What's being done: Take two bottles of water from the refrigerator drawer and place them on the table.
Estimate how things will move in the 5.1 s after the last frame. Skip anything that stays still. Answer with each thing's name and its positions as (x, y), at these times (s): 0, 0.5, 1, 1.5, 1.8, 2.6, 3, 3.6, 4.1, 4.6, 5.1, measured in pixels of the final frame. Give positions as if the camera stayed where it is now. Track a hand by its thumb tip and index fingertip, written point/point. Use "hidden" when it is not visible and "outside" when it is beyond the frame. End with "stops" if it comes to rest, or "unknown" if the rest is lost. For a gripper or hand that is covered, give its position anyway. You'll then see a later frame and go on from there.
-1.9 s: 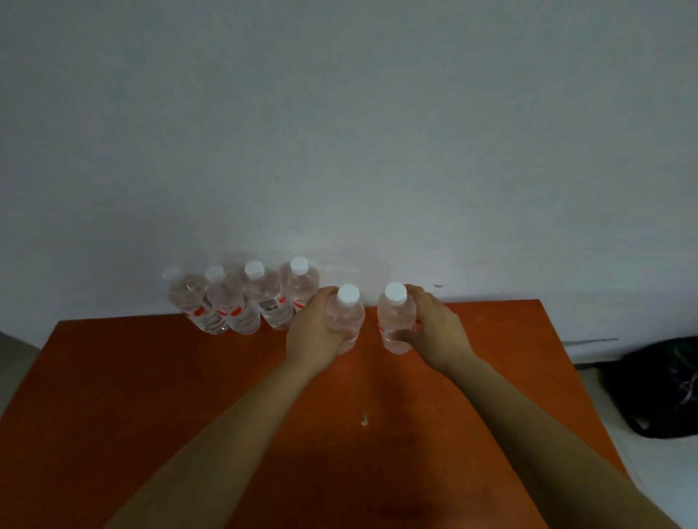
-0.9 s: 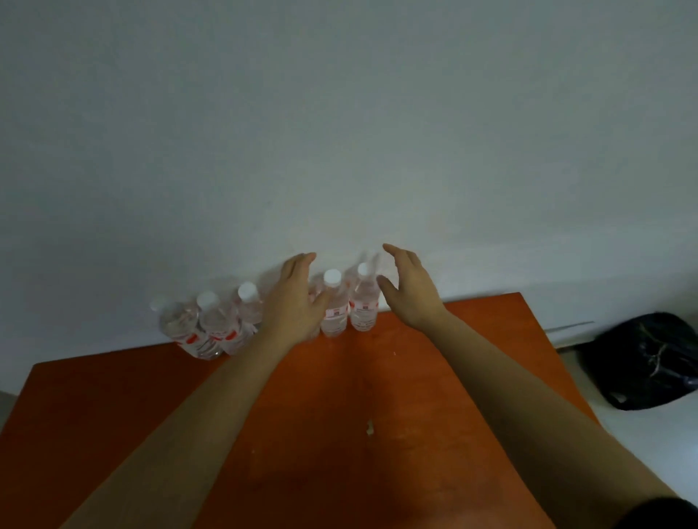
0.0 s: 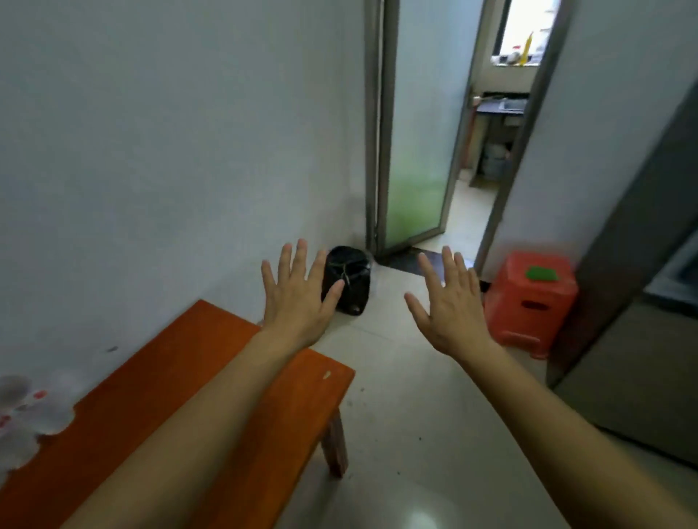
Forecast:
clear water bottle with white cap: hidden outside outside outside outside outside outside outside outside outside (508, 441)
clear water bottle with white cap: hidden outside outside outside outside outside outside outside outside outside (579, 372)
left hand: (339, 280)/(321, 248) outside/(697, 292) outside outside outside outside outside outside outside outside (517, 423)/(457, 409)
right hand: (409, 292)/(425, 253) outside outside outside outside outside outside outside outside outside (535, 398)/(503, 342)

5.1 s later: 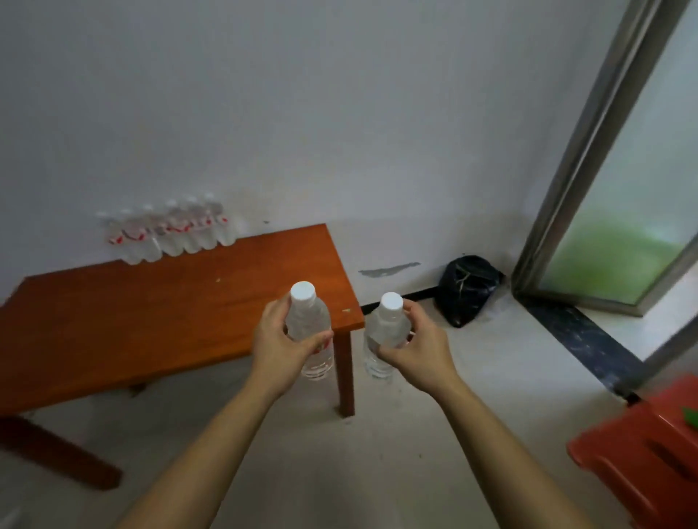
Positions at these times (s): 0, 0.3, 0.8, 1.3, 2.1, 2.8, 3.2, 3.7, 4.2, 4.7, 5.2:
clear water bottle with white cap: (310, 329) (226, 304) (154, 264) (135, 263) (134, 260) (129, 255) stops
clear water bottle with white cap: (386, 334) (293, 298) (209, 253) (181, 255) (160, 256) (149, 248) stops
left hand: (329, 333)/(302, 294) (238, 295)/(214, 269) (162, 245)/(139, 230) (130, 246)/(117, 235) (122, 243)/(113, 231) (138, 172)/(130, 156) (329, 198)/(331, 167) (612, 335)/(640, 292) outside outside outside
right hand: (372, 350)/(388, 305) (272, 295)/(282, 266) (193, 240)/(188, 220) (161, 244)/(160, 223) (139, 243)/(140, 224) (179, 184)/(191, 165) (368, 217)/(405, 197) (673, 417)/outside outside unknown

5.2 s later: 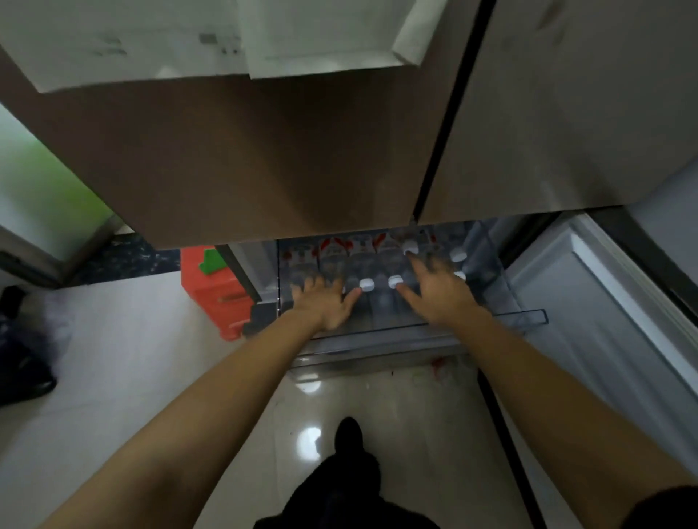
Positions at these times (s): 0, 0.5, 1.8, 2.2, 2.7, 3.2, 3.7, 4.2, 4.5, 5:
clear water bottle with white cap: (334, 259) (334, 259) (344, 300) (348, 286) (342, 284) outside hidden hidden hidden hidden
clear water bottle with white cap: (406, 237) (406, 237) (425, 300) (425, 295) (442, 279) outside hidden hidden hidden hidden
left hand: (357, 289)/(341, 274) (359, 295)/(347, 280) (358, 303)/(331, 280) (369, 307)/(338, 266) (366, 301)/(326, 254) outside unknown
right hand: (400, 283)/(411, 252) (383, 261)/(392, 258) (411, 287)/(419, 271) (407, 319)/(419, 288) (419, 304)/(440, 249) outside/(145, 451) unknown

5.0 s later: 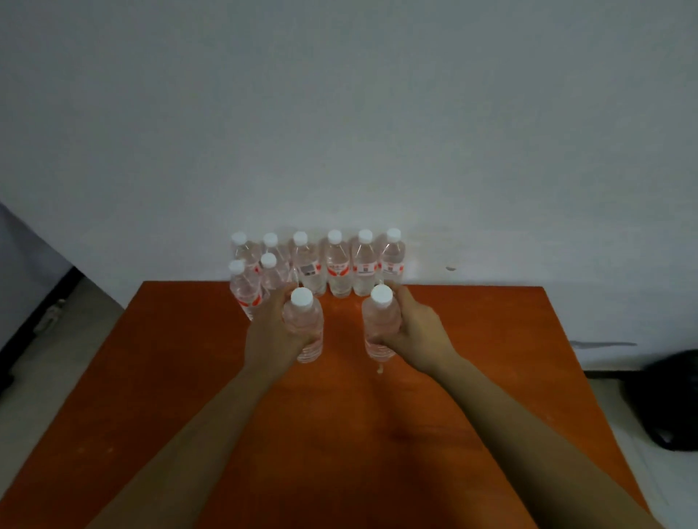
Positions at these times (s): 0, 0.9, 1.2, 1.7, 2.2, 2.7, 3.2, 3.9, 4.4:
clear water bottle with white cap: (304, 324) (307, 282) (306, 288) stops
clear water bottle with white cap: (381, 322) (334, 282) stops
left hand: (326, 334)/(302, 291) (313, 276)/(306, 256) (305, 249)/(297, 223) (586, 247)/(563, 180) unknown
right hand: (368, 339)/(385, 283) (318, 284)/(341, 250) (355, 249)/(366, 223) (697, 308)/outside unknown

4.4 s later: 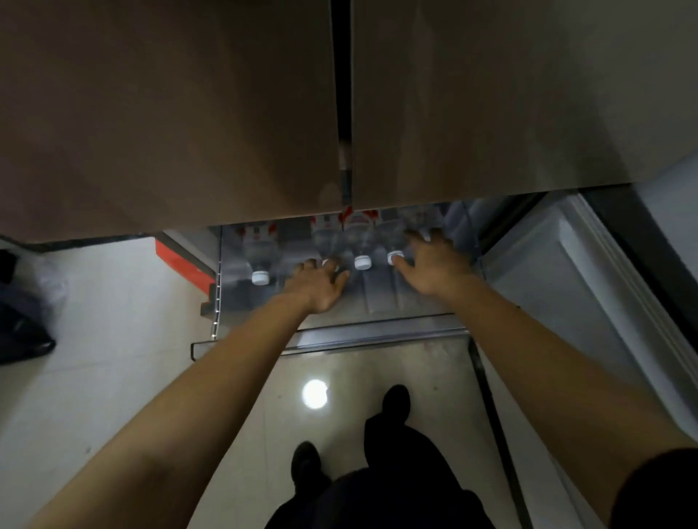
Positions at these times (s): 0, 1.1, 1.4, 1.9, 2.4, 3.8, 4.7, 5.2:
clear water bottle with white cap: (327, 236) (305, 281) (301, 286) (284, 293) (187, 276) hidden hidden outside
clear water bottle with white cap: (418, 221) (400, 287) (390, 284) (383, 278) (261, 287) hidden hidden hidden
left hand: (347, 271)/(337, 256) (312, 259)/(300, 245) (313, 276)/(285, 263) (302, 312)/(266, 286) (208, 320)/(138, 258) unknown
right hand: (392, 254)/(404, 230) (395, 259)/(408, 250) (365, 283)/(406, 261) (363, 301)/(394, 257) (246, 332)/(259, 244) unknown

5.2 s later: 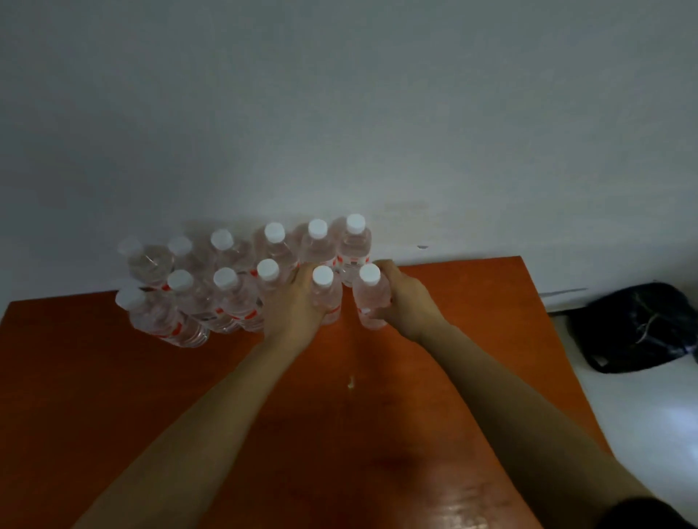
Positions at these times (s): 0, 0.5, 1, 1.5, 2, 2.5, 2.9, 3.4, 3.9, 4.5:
clear water bottle with white cap: (325, 294) (323, 282) (315, 271) (315, 271) hidden hidden hidden hidden hidden hidden
clear water bottle with white cap: (371, 296) (355, 277) (361, 283) (361, 283) hidden hidden hidden hidden hidden hidden
left hand: (331, 290)/(321, 266) (325, 284)/(310, 251) (363, 320)/(347, 275) outside unknown
right hand: (365, 312)/(372, 268) (356, 292)/(361, 250) (434, 327)/(462, 285) unknown

